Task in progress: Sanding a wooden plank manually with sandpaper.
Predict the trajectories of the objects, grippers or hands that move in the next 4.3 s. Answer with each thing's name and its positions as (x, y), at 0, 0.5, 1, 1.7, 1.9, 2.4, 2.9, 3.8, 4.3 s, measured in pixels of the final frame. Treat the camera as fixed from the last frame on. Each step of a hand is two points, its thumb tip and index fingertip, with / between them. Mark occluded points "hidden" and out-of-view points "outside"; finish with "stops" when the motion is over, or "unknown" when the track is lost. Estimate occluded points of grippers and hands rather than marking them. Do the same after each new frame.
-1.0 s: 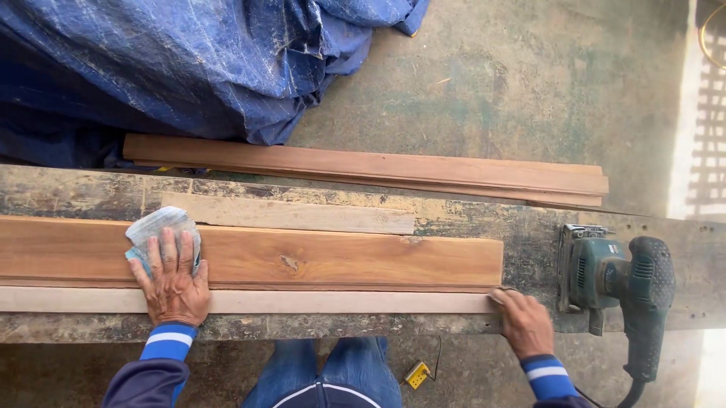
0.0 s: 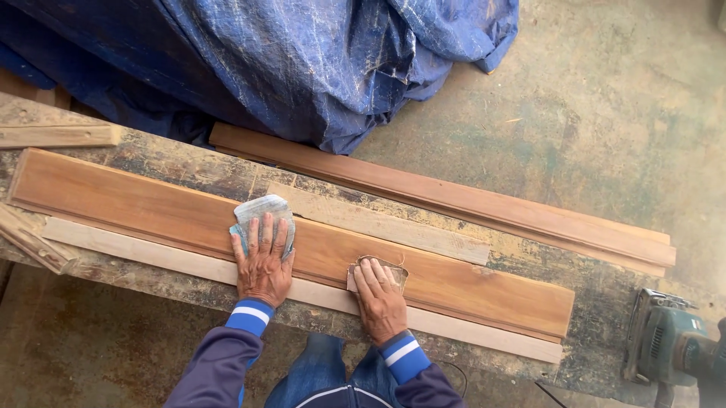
pale blue-grey sandpaper sheet: (263, 222) (262, 224) (258, 229) (469, 291) (310, 271) (339, 271) (114, 214) (56, 181) (57, 180)
brown folded sandpaper piece: (378, 275) (368, 275) (438, 298) (542, 292) (544, 292) (455, 279) (375, 267) (218, 238) (285, 244)
left hand: (292, 250)/(282, 219) (291, 251)/(281, 220) (295, 246)/(275, 220) (466, 325)/(471, 290) (354, 292)/(340, 265) (367, 295)/(355, 268) (160, 224)/(128, 200) (110, 203)/(72, 173) (109, 202)/(75, 172)
right hand: (372, 292)/(373, 267) (360, 295)/(351, 270) (437, 319)/(416, 297) (524, 298)/(522, 282) (524, 300)/(523, 283) unknown

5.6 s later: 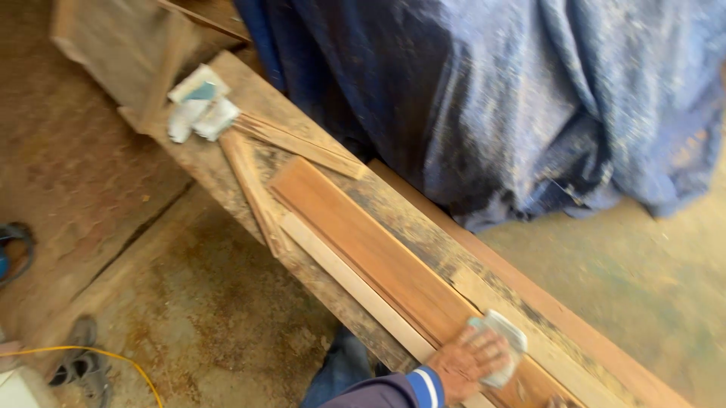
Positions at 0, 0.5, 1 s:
pale blue-grey sandpaper sheet: (498, 345) (401, 257) (293, 159)
left hand: (481, 377)/(499, 348) (406, 284)/(408, 259) (300, 185)/(305, 158)

